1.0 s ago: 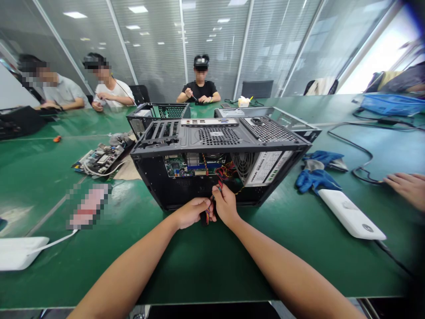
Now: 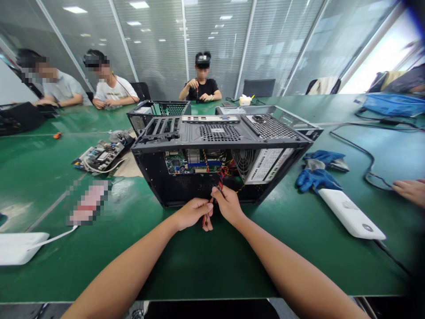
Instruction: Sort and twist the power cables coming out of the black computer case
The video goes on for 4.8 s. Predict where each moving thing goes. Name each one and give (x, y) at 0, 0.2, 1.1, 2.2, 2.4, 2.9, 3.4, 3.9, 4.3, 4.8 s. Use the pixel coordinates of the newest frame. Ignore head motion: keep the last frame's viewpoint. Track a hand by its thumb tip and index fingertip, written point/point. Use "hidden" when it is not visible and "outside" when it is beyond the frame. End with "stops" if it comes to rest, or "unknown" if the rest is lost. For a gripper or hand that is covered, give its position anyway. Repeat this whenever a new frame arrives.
left hand: (215, 204)/(210, 215) (213, 205)/(208, 217) (207, 210)/(203, 218) (211, 211)/(205, 219) (208, 208)/(210, 218) (208, 209)/(206, 220) (209, 210)/(207, 220) (212, 214)/(206, 223) stops
right hand: (213, 188)/(214, 197) (212, 189)/(212, 198) (209, 195)/(207, 202) stops

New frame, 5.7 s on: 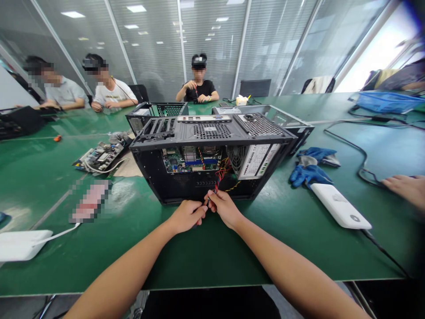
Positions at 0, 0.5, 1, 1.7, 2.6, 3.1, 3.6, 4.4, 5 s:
multicolored power cable bundle: (212, 197) (213, 196) (212, 196) (213, 195) (213, 194) (215, 194) (218, 193) (219, 188) (217, 187)
left hand: (207, 208)/(203, 219) (206, 208)/(201, 216) (206, 208)/(201, 218) (206, 208)/(204, 219) (208, 207)/(205, 217) (210, 208)/(205, 219) (213, 209)/(209, 220) (215, 204)/(212, 214) (214, 201)/(212, 211)
right hand: (208, 190)/(206, 199) (207, 190)/(206, 198) (208, 192)/(207, 201) (208, 192)/(206, 197) (208, 189)/(206, 195) (211, 190)/(208, 195) (213, 193)/(213, 194) (216, 187)/(214, 189) (215, 184)/(213, 190)

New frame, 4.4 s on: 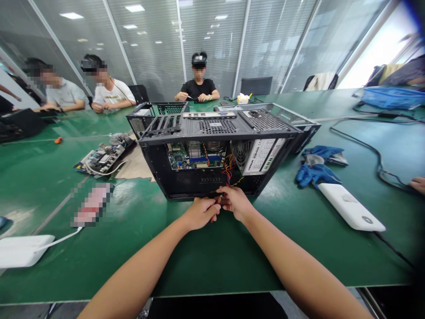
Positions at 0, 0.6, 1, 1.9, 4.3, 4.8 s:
left hand: (220, 207)/(217, 216) (219, 204)/(217, 213) (213, 203)/(208, 211) (210, 202)/(205, 209) (210, 199)/(206, 209) (212, 200)/(209, 210)

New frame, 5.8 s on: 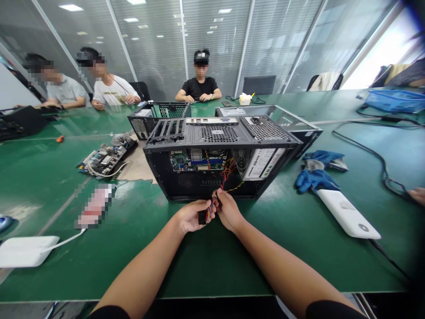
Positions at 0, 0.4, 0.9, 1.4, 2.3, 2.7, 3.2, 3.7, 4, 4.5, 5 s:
left hand: (212, 201)/(213, 208) (211, 201)/(214, 204) (211, 202)/(212, 206) (210, 200)/(209, 206) (210, 203)/(212, 207) (207, 196)/(212, 209) (209, 199)/(205, 211) (214, 201)/(208, 213) stops

